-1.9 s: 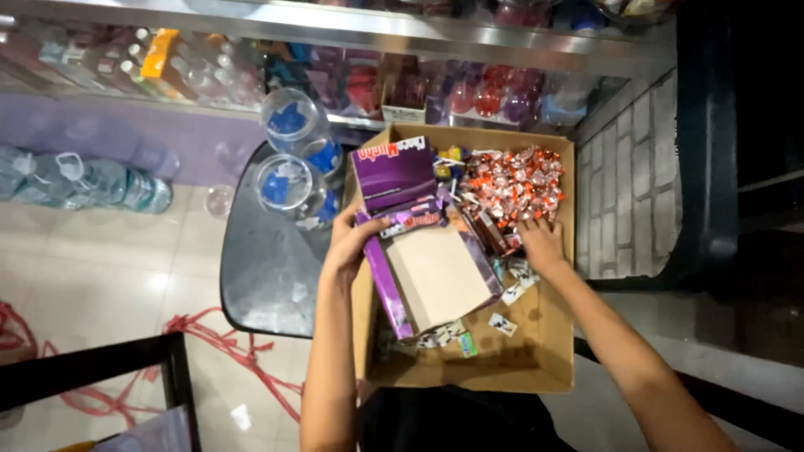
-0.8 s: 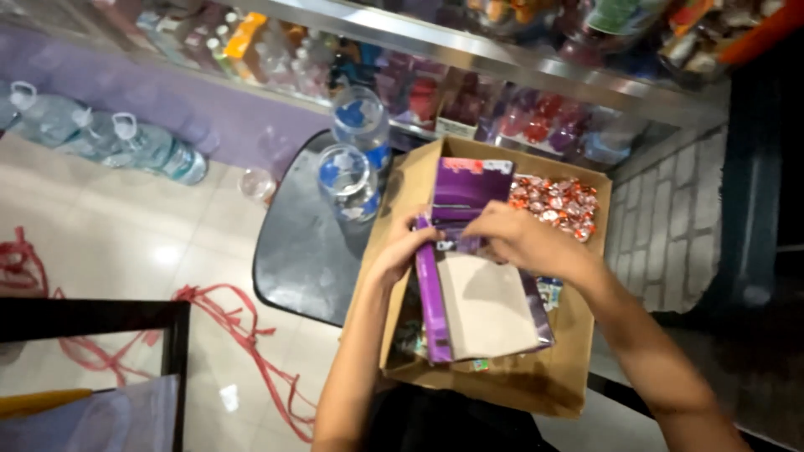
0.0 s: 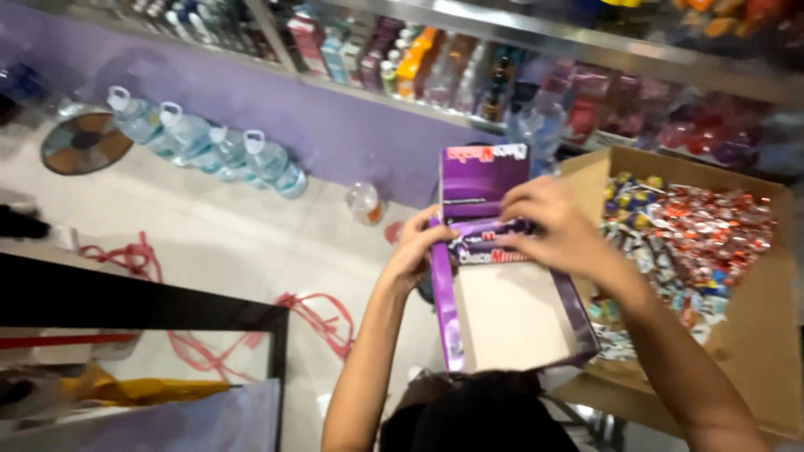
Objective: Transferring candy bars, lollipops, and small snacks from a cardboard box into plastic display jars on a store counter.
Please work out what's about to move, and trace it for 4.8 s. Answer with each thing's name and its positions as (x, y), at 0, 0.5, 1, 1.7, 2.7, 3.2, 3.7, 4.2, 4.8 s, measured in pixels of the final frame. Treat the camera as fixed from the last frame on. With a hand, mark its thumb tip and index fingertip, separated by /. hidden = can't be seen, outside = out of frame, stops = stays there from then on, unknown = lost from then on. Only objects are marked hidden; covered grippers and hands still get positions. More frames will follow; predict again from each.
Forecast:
purple Choco Mucho display box: (505, 270) (405, 207) (315, 91) outside outside outside stops
red-brown Cloud 9 display box: hidden hidden hidden outside outside outside outside (222, 27) (321, 217)
purple Choco Mucho bar: (492, 255) (390, 189) (312, 81) outside outside outside outside outside hidden
left hand: (455, 234)/(459, 211) (332, 174)/(332, 152) (234, 56)/(222, 26) outside outside outside outside outside (306, 131)/(307, 140)
right hand: (502, 252)/(505, 228) (375, 196)/(360, 172) (267, 56)/(252, 28) outside outside outside outside outside (322, 181)/(328, 177)

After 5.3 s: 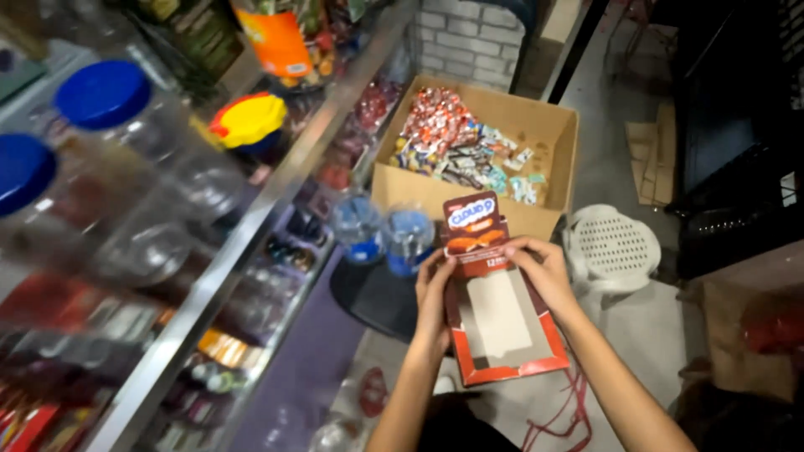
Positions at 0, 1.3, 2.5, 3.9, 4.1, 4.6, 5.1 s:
red-brown Cloud 9 display box: (499, 301) (471, 193) (496, 165) (492, 180) (495, 174) (510, 159) (512, 163)
brown Cloud 9 bar: hidden hidden (507, 118) (492, 148) (495, 143) stops
brown Cloud 9 bar: hidden hidden hidden (477, 104) (490, 81) (510, 129) (512, 137)
left hand: (448, 260)/(446, 251) (454, 173)/(452, 173) (491, 150)/(488, 147) (494, 161)/(486, 161) (494, 157)/(489, 158) (507, 144)/(499, 144) (515, 148)/(503, 151)
right hand: (510, 253)/(503, 253) (464, 154)/(457, 150) (510, 115)/(497, 114) (473, 103)/(469, 106) (492, 75)/(482, 78) (523, 121)/(520, 125) (512, 126)/(507, 128)

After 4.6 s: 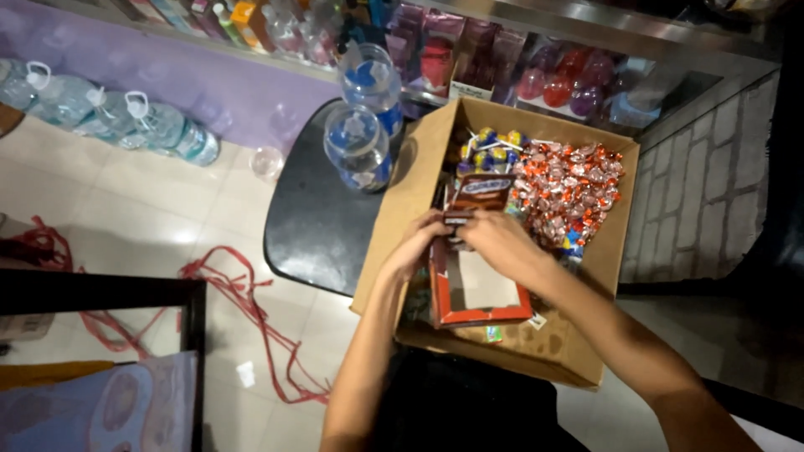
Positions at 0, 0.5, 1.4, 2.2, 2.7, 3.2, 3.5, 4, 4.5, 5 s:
red-brown Cloud 9 display box: (480, 260) (477, 264) (445, 242) (469, 251) (475, 252) (419, 239) (429, 241) (455, 247) (458, 251) (465, 250)
brown Cloud 9 bar: (457, 217) (456, 223) (434, 208) (446, 211) (446, 214) (401, 210) (410, 208) (437, 207) (433, 211) (440, 207)
brown Cloud 9 bar: (461, 226) (460, 236) (438, 222) (444, 222) (448, 224) (405, 220) (415, 219) (441, 217) (432, 221) (433, 216)
brown Cloud 9 bar: hidden hidden (537, 198) (472, 222) (454, 234) (411, 230) (421, 230) (439, 227) stops
brown Cloud 9 bar: hidden hidden hidden hidden hidden hidden (505, 229) (469, 214) (457, 232) (441, 236)
left hand: (446, 229)/(452, 222) (448, 243)/(447, 230) (410, 224)/(415, 217) (433, 229)/(437, 221) (441, 240)/(443, 221) (383, 232)/(384, 221) (391, 232)/(393, 218) (416, 230)/(422, 217) (419, 231)/(423, 221) (429, 234)/(427, 215)
right hand: (476, 243)/(469, 240) (476, 233)/(474, 228) (534, 201)/(535, 184) (473, 227)/(468, 207) (459, 247)/(462, 226) (494, 245)/(509, 239) (501, 230)/(506, 214) (495, 204)/(494, 194) (465, 224)/(450, 213) (448, 251)/(445, 239)

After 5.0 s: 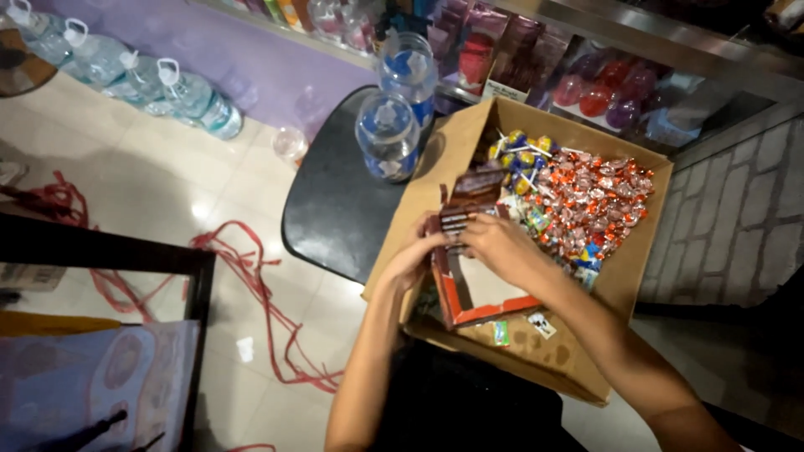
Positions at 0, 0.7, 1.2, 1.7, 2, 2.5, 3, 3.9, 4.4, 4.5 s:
red-brown Cloud 9 display box: (484, 257) (417, 242) (421, 241) (463, 244) (469, 243) (465, 233) (472, 237) (460, 228) (475, 235) (481, 240)
brown Cloud 9 bar: (462, 212) (400, 207) (404, 208) (444, 206) (439, 204) (436, 198) (442, 201) (440, 193) (454, 197) (461, 200)
brown Cloud 9 bar: (455, 221) (403, 216) (407, 217) (444, 215) (438, 212) (438, 206) (442, 209) (444, 201) (455, 207) (455, 210)
brown Cloud 9 bar: (455, 230) (407, 225) (410, 225) (444, 224) hidden hidden hidden (447, 211) (450, 217) (445, 218)
brown Cloud 9 bar: (462, 241) (411, 234) (415, 234) (445, 234) hidden hidden hidden (450, 220) (450, 226) (446, 227)
pair of Cloud 9 bars: hidden (473, 201) (486, 211) (468, 241) (458, 235) (462, 217) (470, 226) (466, 226) (464, 238) (462, 241)
left hand: (449, 238)/(448, 219) (383, 236)/(382, 217) (388, 238)/(388, 219) (429, 232)/(430, 220) (434, 230)/(436, 216) (435, 225)/(426, 213) (433, 222)/(430, 207) (425, 218)/(427, 198) (434, 223)/(433, 207) (438, 224)/(440, 206)
right hand: (468, 257)/(466, 245) (474, 216)/(470, 184) (507, 213)/(498, 196) (495, 219)/(478, 218) (488, 209)/(470, 204) (474, 221)/(478, 205) (480, 224)/(460, 199) (481, 226)/(482, 211) (479, 248)/(461, 230) (469, 257)/(446, 232)

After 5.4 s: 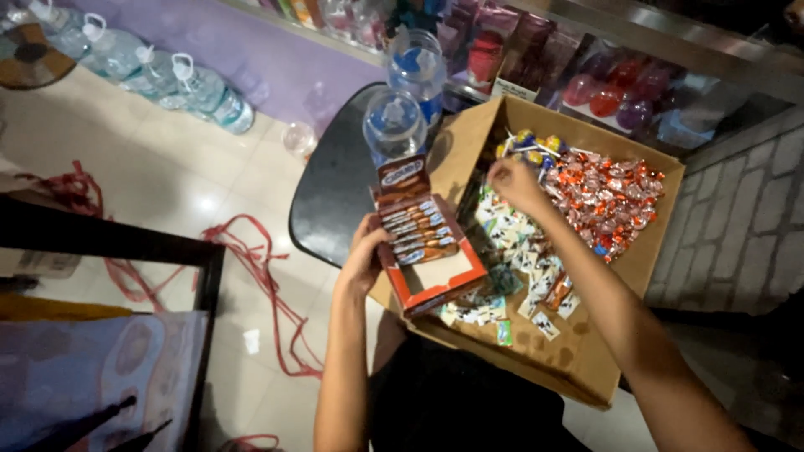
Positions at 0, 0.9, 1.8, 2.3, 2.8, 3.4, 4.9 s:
red-brown Cloud 9 display box: (423, 241) (422, 246) (508, 246) (469, 224) (440, 222) (428, 241) (209, 153)
brown Cloud 9 bar: (410, 211) (407, 216) (499, 204) (461, 192) (431, 192) (422, 213) (193, 113)
brown Cloud 9 bar: (412, 220) (410, 225) (496, 212) (462, 202) (432, 201) (424, 222) (196, 121)
brown Cloud 9 bar: (416, 227) (413, 233) (494, 221) (463, 211) (434, 210) (425, 231) (199, 131)
brown Cloud 9 bar: (418, 236) (417, 241) (493, 230) (464, 220) (435, 220) (423, 239) (201, 143)
pair of Cloud 9 bars: (423, 250) (423, 253) (494, 243) (465, 232) (438, 230) (417, 250) (201, 157)
brown Cloud 9 bar: hidden (491, 206) (499, 259) (469, 245) (442, 243) (417, 261) (209, 171)
brown-orange Cloud 9 bars: (559, 291) hidden hidden (552, 295) (579, 228) (429, 273) (109, 170)
left hand: (390, 235)/(390, 218) (391, 241)/(391, 226) (476, 228)/(483, 206) (438, 214)/(446, 191) (408, 217)/(411, 196) (400, 235)/(405, 219) (198, 175)/(177, 121)
right hand: (490, 175)/(490, 178) (502, 194)/(495, 189) (508, 268)/(515, 246) (550, 285)/(567, 262) (568, 231)/(568, 223) (443, 272)/(433, 268) (211, 189)/(201, 155)

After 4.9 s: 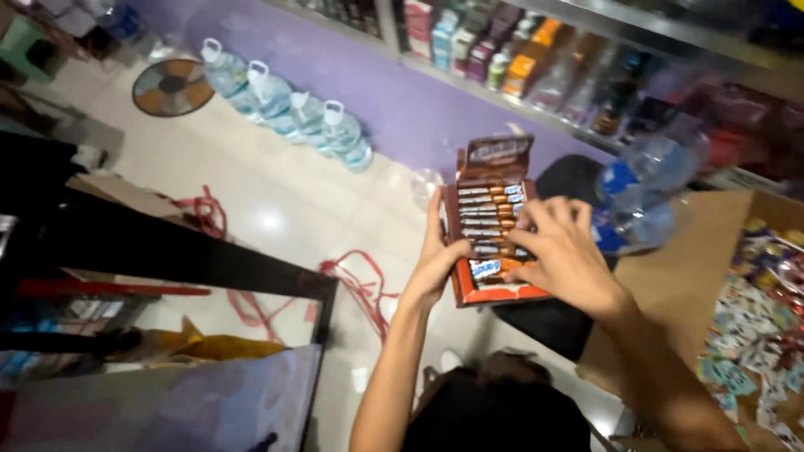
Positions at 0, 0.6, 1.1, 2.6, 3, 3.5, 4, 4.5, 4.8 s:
red-brown Cloud 9 display box: (496, 232) (356, 114) outside outside outside outside outside stops
brown Cloud 9 bar: (489, 191) (351, 80) outside outside outside outside outside stops
brown Cloud 9 bar: (490, 200) (350, 86) outside outside outside outside outside stops
brown Cloud 9 bar: (490, 210) (354, 96) outside outside outside outside outside stops
brown Cloud 9 bar: (489, 221) (349, 103) outside outside outside outside outside stops
pair of Cloud 9 bars: (486, 235) (349, 118) outside outside outside outside outside stops
brown Cloud 9 bar: (492, 251) (348, 130) outside outside outside outside outside outside hidden
brown-orange Cloud 9 bars: (498, 269) (347, 139) outside outside outside outside outside outside hidden
left hand: (469, 249)/(439, 188) (339, 131)/(328, 94) outside outside outside outside outside outside outside
right hand: (507, 275)/(511, 240) (353, 137)/(354, 130) (260, 5)/outside outside outside outside outside outside (384, 24)/(394, 17)

